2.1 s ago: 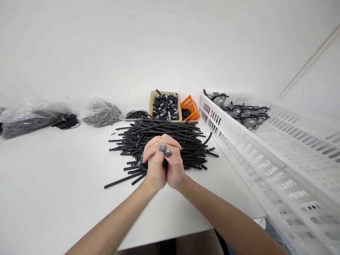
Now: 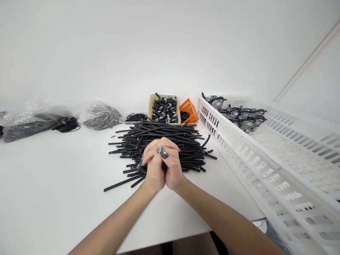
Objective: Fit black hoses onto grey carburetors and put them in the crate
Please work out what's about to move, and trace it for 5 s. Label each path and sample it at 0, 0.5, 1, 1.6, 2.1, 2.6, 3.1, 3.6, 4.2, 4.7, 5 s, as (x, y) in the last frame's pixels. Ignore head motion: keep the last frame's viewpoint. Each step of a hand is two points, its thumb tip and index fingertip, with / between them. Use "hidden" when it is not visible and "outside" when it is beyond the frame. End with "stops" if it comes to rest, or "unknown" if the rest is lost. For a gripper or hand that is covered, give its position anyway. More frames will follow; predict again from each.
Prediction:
grey carburetor: hidden hidden hidden hidden hidden (49, 152) (49, 152) (49, 152) (61, 148) (87, 163) (108, 176)
grey cap with black elbow tube: (141, 167) (141, 167) (141, 167) (141, 167) (141, 167) (141, 167) (140, 170) (139, 173) (139, 165) (137, 173) (139, 167)
left hand: (165, 149)/(178, 151) (166, 149)/(178, 152) (165, 147)/(178, 150) (166, 145)/(181, 150) (168, 145)/(181, 150) (165, 144)/(176, 141) (153, 147)/(160, 151) (126, 138)/(129, 140) (58, 159)/(52, 171) unknown

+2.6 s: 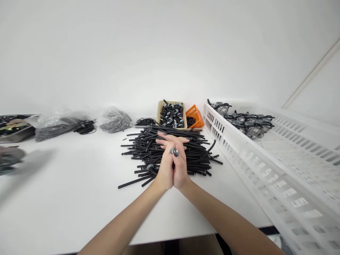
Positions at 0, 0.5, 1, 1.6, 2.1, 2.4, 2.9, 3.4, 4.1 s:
grey carburetor: (10, 159) (10, 159) (10, 159) (83, 148) (103, 161) (122, 174) (186, 218) (168, 188) (164, 177)
grey cap with black elbow tube: (151, 169) (150, 170) (149, 172) (150, 164) (148, 172) (149, 167) (173, 138) (173, 148) (169, 148)
left hand: (173, 147)/(183, 145) (163, 149)/(168, 153) (139, 140)/(141, 143) (80, 157)/(75, 168) unknown
right hand: (173, 147)/(166, 138) (160, 155)/(156, 157) (152, 177)/(146, 169) (153, 163)/(146, 161) (149, 175)/(143, 173) (149, 168)/(144, 165) (170, 138)/(165, 135) (171, 138)/(170, 141) (168, 144)/(166, 142)

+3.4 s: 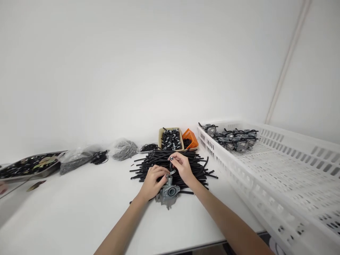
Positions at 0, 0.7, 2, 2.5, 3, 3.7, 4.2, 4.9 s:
left hand: (167, 174)/(168, 178) (163, 172)/(165, 180) (161, 170)/(165, 177) stops
right hand: (170, 159)/(170, 161) (169, 164)/(167, 163) (168, 167)/(169, 162) (167, 170)/(168, 166) (170, 173)/(166, 163) (171, 170)/(168, 159) (171, 172)/(167, 158) (171, 175)/(166, 159)

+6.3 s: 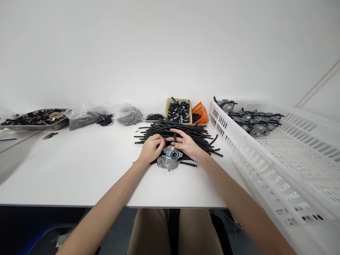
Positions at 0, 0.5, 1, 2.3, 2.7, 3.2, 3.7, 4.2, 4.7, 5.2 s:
grey carburetor: (169, 157) (169, 157) (170, 158) (169, 158) (169, 157) (165, 158) (170, 158) (175, 153) (159, 138) (151, 134)
grey cap with black elbow tube: (174, 139) (174, 139) (175, 140) (174, 140) (174, 140) (172, 140) (173, 139) (178, 133) (152, 118) (142, 115)
left hand: (164, 140)/(165, 148) (164, 140)/(164, 148) (167, 141)/(165, 148) (165, 140)/(164, 149) (164, 140)/(164, 148) (164, 139)/(163, 149) (164, 138)/(164, 147) (166, 144)/(178, 139) (152, 131)/(162, 126) (144, 126)/(153, 128)
right hand: (173, 144)/(171, 130) (174, 146)/(172, 129) (176, 141)/(172, 131) (172, 145)/(171, 132) (172, 146)/(171, 133) (169, 146)/(171, 135) (171, 144)/(173, 134) (177, 138)/(181, 130) (185, 130)/(184, 130) (175, 157)/(176, 156)

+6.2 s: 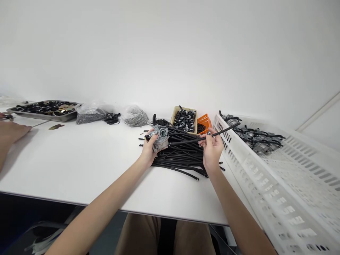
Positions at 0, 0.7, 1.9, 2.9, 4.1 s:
grey cap with black elbow tube: (155, 121) (163, 125) (156, 123) (156, 126) (159, 125)
long black hose: (205, 138) (197, 147) (198, 152) (198, 161) (203, 168)
left hand: (159, 133)/(157, 130) (165, 138)/(160, 131) (162, 136)/(157, 131) (162, 138)/(155, 136) (166, 140)/(155, 133)
right hand: (208, 133)/(209, 129) (173, 149)/(174, 150) (173, 150)/(173, 150) (172, 150)/(171, 153) (174, 147)/(176, 161)

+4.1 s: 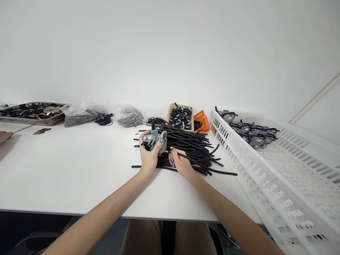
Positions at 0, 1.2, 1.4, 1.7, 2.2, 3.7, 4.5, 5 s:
grey carburetor: (156, 141) (155, 141) (157, 141) (156, 141) (157, 140) (167, 152) (166, 145) (160, 140)
grey cap with black elbow tube: (154, 125) (155, 125) (158, 126) (157, 125) (154, 122) (169, 131) (166, 128) (162, 123)
long black hose: (202, 166) (198, 190) (201, 179) (198, 193) (191, 150) (179, 143) (167, 151) (167, 145)
left hand: (162, 140)/(150, 132) (164, 141)/(151, 133) (166, 142)/(153, 133) (165, 141)/(152, 132) (159, 136)/(152, 130) (159, 138)/(169, 140) (164, 139)/(163, 132) (162, 138)/(154, 129)
right hand: (171, 147)/(174, 161) (170, 150)/(171, 163) (171, 148)/(173, 160) (170, 151)/(172, 162) (172, 151)/(175, 151) (175, 161)/(175, 134) (177, 146)/(179, 135) (171, 151)/(170, 150)

